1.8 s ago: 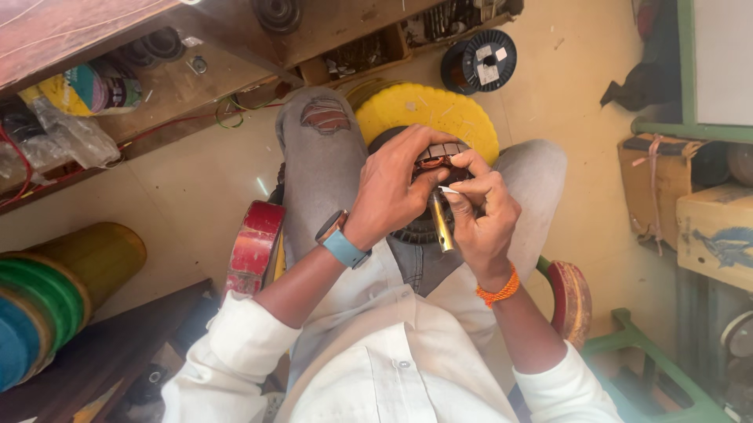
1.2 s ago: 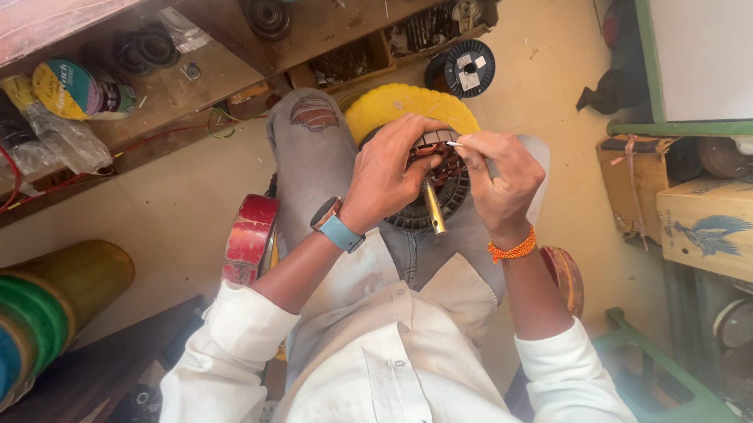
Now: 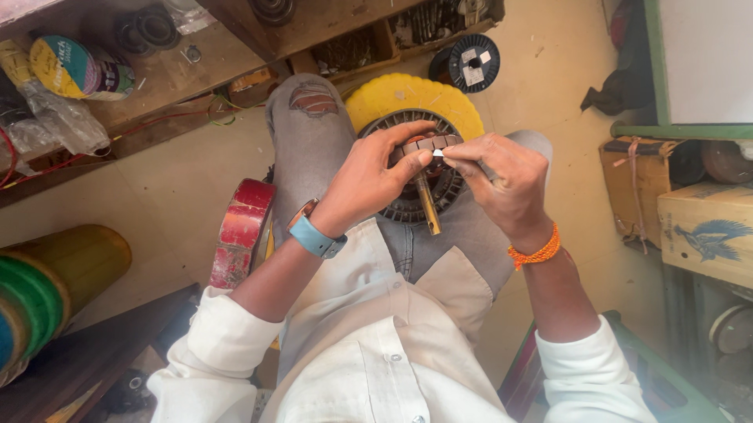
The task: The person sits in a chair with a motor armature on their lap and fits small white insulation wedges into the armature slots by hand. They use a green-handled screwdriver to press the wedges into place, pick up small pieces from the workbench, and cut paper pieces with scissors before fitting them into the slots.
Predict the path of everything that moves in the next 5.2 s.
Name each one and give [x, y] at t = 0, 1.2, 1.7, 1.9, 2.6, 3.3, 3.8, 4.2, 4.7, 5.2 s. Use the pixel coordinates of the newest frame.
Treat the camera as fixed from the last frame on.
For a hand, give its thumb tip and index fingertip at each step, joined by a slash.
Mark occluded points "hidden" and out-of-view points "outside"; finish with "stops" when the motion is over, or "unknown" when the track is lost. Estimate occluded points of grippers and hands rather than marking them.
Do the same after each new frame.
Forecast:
copper-wound motor armature: [421, 155] [401, 163] [400, 187] [409, 202] [417, 201] [411, 201] [411, 200] [410, 197] [422, 176] [429, 175]
small white insulation wedge: [438, 153] [407, 165] [411, 193] [414, 226] [423, 231] [421, 231] [421, 230] hidden hidden hidden
left hand: [429, 155]/[434, 125] [406, 178]/[406, 145] [405, 207]/[412, 176] [403, 234]/[416, 200] [422, 231]/[408, 206] [422, 233]/[408, 204] [422, 230]/[406, 206] [424, 230]/[412, 200] [435, 204]/[433, 180] [441, 205]/[437, 185]
right hand: [450, 157]/[453, 151] [425, 178]/[407, 166] [424, 199]/[415, 192] [411, 227]/[427, 203] [421, 233]/[427, 203] [418, 231]/[425, 203] [419, 229]/[425, 203] [428, 231]/[439, 196] [472, 191]/[465, 161] [478, 194]/[471, 161]

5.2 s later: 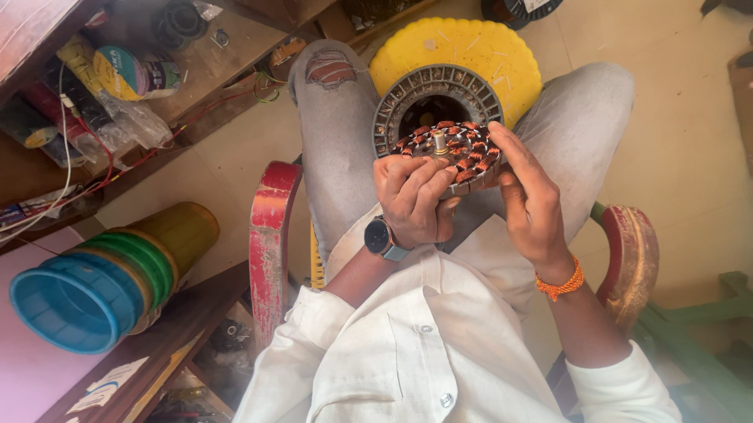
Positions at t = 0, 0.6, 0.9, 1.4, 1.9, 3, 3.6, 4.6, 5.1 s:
copper-wound motor armature: [445, 157] [442, 161] [447, 136] [403, 139] [408, 142] [439, 112] [434, 119] [437, 111] [444, 138]
green-handled screwdriver: hidden hidden outside outside hidden [540, 68] [515, 74] [536, 70] [560, 135]
left hand: [459, 191]/[451, 169] [447, 210]/[446, 175] [458, 185]/[461, 142] [409, 190]/[415, 148] [428, 183]/[428, 139] [448, 121]/[441, 88] [455, 128]/[442, 94] [455, 117]/[443, 85] [457, 157]/[452, 119]
right hand: [508, 174]/[496, 136] [485, 178]/[488, 139] [508, 138]/[499, 107] outside unknown

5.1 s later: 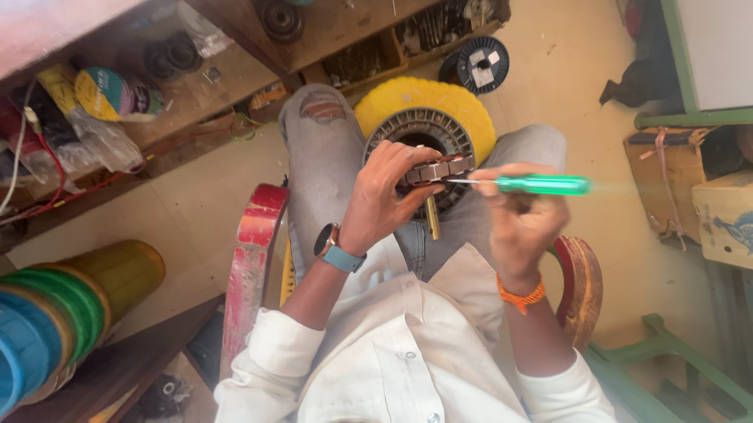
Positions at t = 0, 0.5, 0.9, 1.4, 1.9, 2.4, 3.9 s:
copper-wound motor armature: [428, 172] [431, 185] [431, 186] [430, 184] [430, 179] [430, 186] [431, 153]
green-handled screwdriver: [518, 184] [519, 211] [506, 228] [508, 206] [513, 192] [524, 193] [520, 155]
left hand: [438, 190]/[437, 155] [439, 222]/[444, 186] [441, 227]/[453, 185] [439, 225]/[455, 188] [436, 222]/[454, 185] [401, 211]/[428, 174] [437, 166]/[452, 130]
right hand: [485, 177]/[506, 166] [487, 205]/[511, 195] [472, 215]/[494, 207] [469, 199]/[488, 186] [472, 192]/[491, 183] [492, 193]/[507, 183] [483, 150]/[498, 143]

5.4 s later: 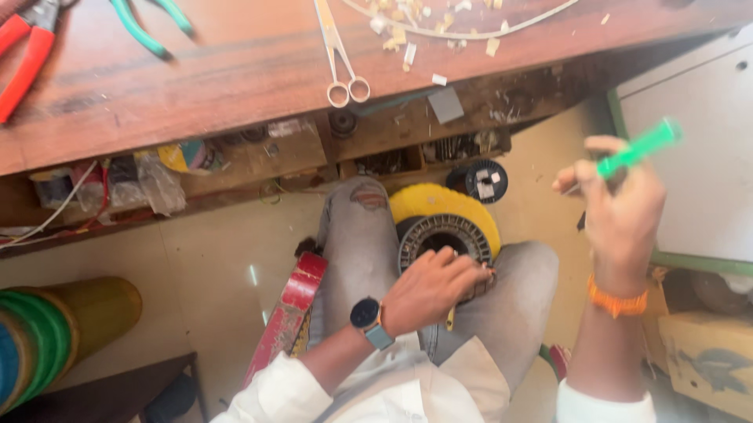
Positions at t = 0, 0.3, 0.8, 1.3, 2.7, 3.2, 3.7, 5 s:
copper-wound motor armature: [459, 277] [455, 272] [445, 252] [436, 248] [427, 285] stops
green-handled screwdriver: [624, 159] outside hidden hidden [532, 21] stops
metal scissors: [334, 45] [334, 45] [334, 45] [334, 45] [339, 43] [427, 166] [417, 219] [423, 210]
white insulation paper piece: hidden hidden hidden hidden [333, 180] [347, 189] [353, 198] [356, 201]
left hand: [461, 293]/[487, 271] [454, 295]/[485, 275] [436, 283]/[474, 259] [433, 276]/[464, 254] [328, 186]/[326, 169] [336, 189]/[344, 184] [344, 195]/[353, 196] [348, 198]/[355, 199]
right hand: [582, 164]/[590, 147] [600, 10]/outside outside outside [321, 104]/[324, 68] [399, 239]/[392, 213] [408, 291]/[390, 268] [417, 284]/[406, 273]

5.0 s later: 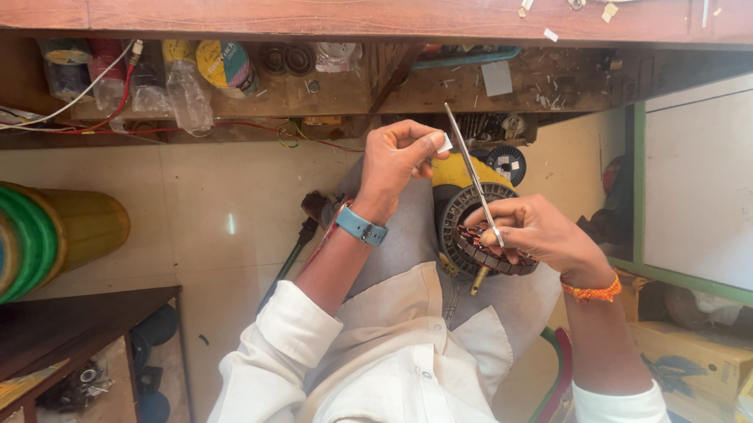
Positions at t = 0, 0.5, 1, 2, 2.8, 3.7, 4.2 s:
metal scissors: [473, 176] [521, 153] [456, 179] [520, 133] [487, 132] [463, 166] [493, 146]
white insulation paper piece: [444, 142] [432, 118] [444, 135] [426, 117] [428, 112] [435, 121] [436, 123]
left hand: [438, 136]/[440, 141] [423, 119]/[426, 115] [435, 128]/[441, 126] [419, 118]/[425, 112] [416, 113]/[427, 108] [424, 118]/[431, 119] [425, 123]/[435, 120]
right hand: [487, 240]/[470, 229] [497, 224]/[476, 193] [451, 243]/[435, 210] [491, 192]/[478, 172] [477, 200]/[463, 161] [448, 234]/[440, 204] [473, 207]/[463, 192]

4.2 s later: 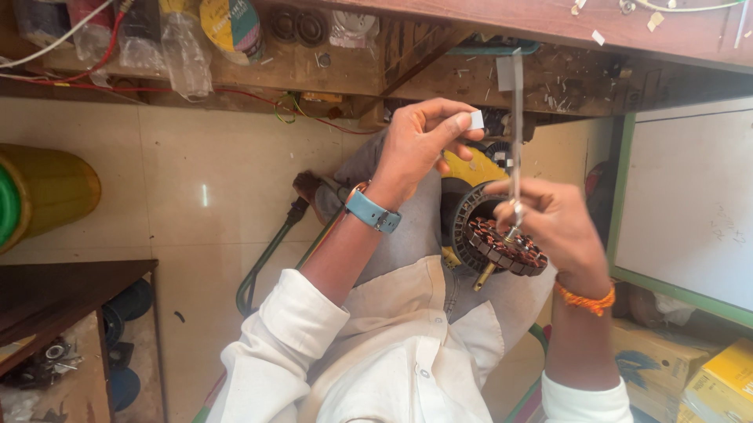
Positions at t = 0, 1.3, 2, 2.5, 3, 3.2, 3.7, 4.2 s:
metal scissors: [518, 147] outside stops
white insulation paper piece: [475, 120] [509, 169] [576, 190] [604, 198] [620, 203] [630, 193] [605, 205] [635, 236]
left hand: [466, 118]/[473, 116] [500, 168]/[500, 165] [564, 185]/[557, 184] [603, 196]/[595, 202] [621, 205]/[621, 197] [635, 207]/[637, 201] [609, 216]/[609, 208] [631, 237]/[626, 232]
right hand: [502, 208]/[490, 192] [521, 175]/[520, 162] [593, 203]/[600, 192] [619, 200]/[615, 184] [622, 206]/[622, 184] [625, 198]/[625, 171] [595, 210]/[602, 199] [626, 251]/[651, 242]

